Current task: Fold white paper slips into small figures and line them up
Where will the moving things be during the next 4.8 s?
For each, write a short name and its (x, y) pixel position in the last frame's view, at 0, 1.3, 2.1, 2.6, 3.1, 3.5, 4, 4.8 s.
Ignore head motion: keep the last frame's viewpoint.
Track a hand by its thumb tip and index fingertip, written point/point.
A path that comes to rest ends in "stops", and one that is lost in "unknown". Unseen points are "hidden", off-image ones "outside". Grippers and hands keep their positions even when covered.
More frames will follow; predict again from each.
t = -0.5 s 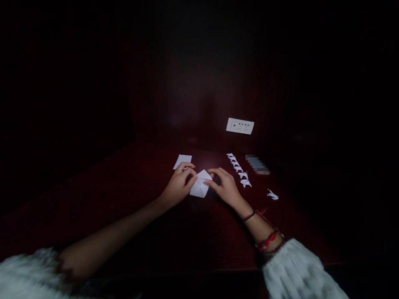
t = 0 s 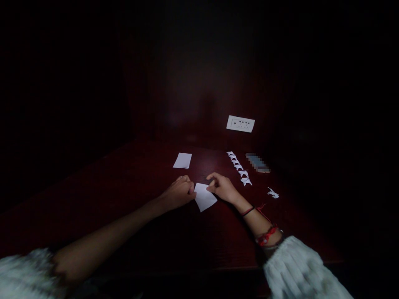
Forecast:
white paper slip with folds: (204, 197) (208, 198) (201, 185) stops
left hand: (195, 193)/(191, 194) (198, 195)/(203, 198) (197, 191)/(201, 180) (201, 192)/(201, 181) (201, 193)/(199, 188) (201, 192)/(196, 189) (200, 192)/(195, 189) (200, 192)/(203, 174)
right hand: (208, 189)/(206, 181) (210, 191)/(209, 189) (208, 190)/(212, 174) (211, 186)/(211, 170) (210, 188)/(209, 168) (209, 190)/(206, 169) (207, 187)/(203, 169) (211, 185)/(204, 178)

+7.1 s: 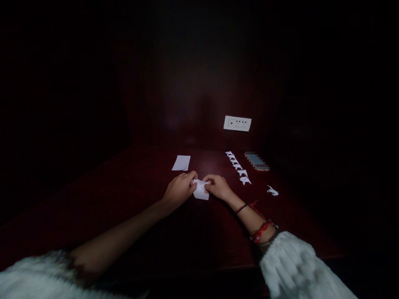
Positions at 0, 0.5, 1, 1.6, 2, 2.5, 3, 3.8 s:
white paper slip with folds: (201, 190) (200, 193) (200, 194) (200, 182) (198, 174) (199, 171) (199, 170) (201, 173)
left hand: (195, 184)/(198, 179) (194, 188)/(199, 186) (196, 186)/(199, 187) (195, 187)/(199, 183) (197, 182)/(196, 177) (196, 179)/(195, 174) (196, 180)/(196, 175) (200, 184)/(200, 175)
right hand: (207, 186)/(202, 184) (207, 187)/(202, 186) (203, 189)/(204, 185) (207, 182)/(204, 180) (207, 178)/(201, 177) (205, 177)/(199, 174) (207, 176)/(199, 174) (207, 174)/(204, 176)

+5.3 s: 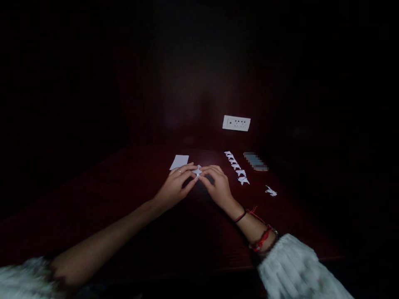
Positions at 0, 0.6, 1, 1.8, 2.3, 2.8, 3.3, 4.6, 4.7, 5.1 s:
white paper slip with folds: (198, 173) (195, 177) (196, 177) (198, 179) (198, 182) (200, 189) (196, 189) (198, 199) stops
left hand: (196, 181)/(198, 180) (196, 180)/(197, 176) (195, 181)/(198, 177) (199, 183)/(201, 180) (197, 182)/(198, 180) (199, 186)/(198, 182) (195, 182)/(195, 182) (194, 200)/(200, 198) (194, 200)/(199, 198) (194, 200)/(200, 195)
right hand: (202, 177)/(200, 179) (201, 178)/(199, 179) (201, 179)/(198, 179) (202, 177)/(201, 178) (203, 179)/(201, 180) (204, 181)/(202, 184) (202, 188)/(199, 182) (203, 205)/(197, 200) stops

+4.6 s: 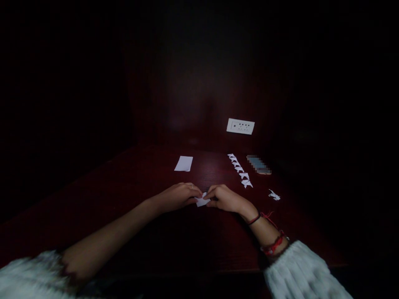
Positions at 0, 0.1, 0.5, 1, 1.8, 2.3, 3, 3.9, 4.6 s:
left hand: (199, 201)/(205, 199) (198, 201)/(204, 199) (198, 201)/(204, 196) (198, 202)/(203, 198) (194, 203)/(204, 203) (194, 204)/(206, 202) (195, 211)/(207, 199) (197, 215)/(207, 201) (197, 215)/(208, 202)
right hand: (208, 206)/(202, 201) (208, 206)/(204, 201) (206, 207)/(202, 198) (205, 205)/(201, 198) (210, 206)/(207, 204) (212, 201)/(207, 201) (211, 197)/(212, 198) stops

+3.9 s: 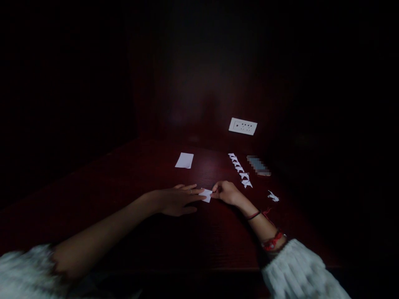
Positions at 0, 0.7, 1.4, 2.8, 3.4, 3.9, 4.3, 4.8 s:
left hand: (197, 211)/(207, 198) (197, 211)/(208, 199) (199, 205)/(210, 198) (202, 198)/(212, 192) (203, 199)/(211, 193) (202, 200)/(210, 194) (198, 196)/(209, 194) (198, 194)/(209, 192)
right hand: (212, 196)/(213, 193) (212, 195)/(214, 195) (213, 191)/(210, 188) (211, 188)/(210, 185) (211, 189)/(210, 186) (210, 189)/(211, 185) (215, 192)/(211, 194) (219, 194)/(209, 196)

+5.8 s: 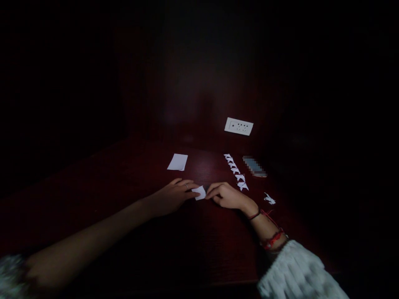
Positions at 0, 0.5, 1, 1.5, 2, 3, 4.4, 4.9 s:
left hand: (187, 198)/(201, 196) (192, 205)/(204, 200) (193, 207)/(206, 199) (191, 210)/(204, 202) (192, 207)/(204, 198) (193, 205)/(203, 196) stops
right hand: (215, 197)/(204, 201) (209, 193)/(208, 193) (206, 192)/(207, 192) (208, 197)/(207, 199) (210, 200)/(205, 202) (214, 197)/(205, 197) (209, 191)/(206, 193) (209, 191)/(208, 194)

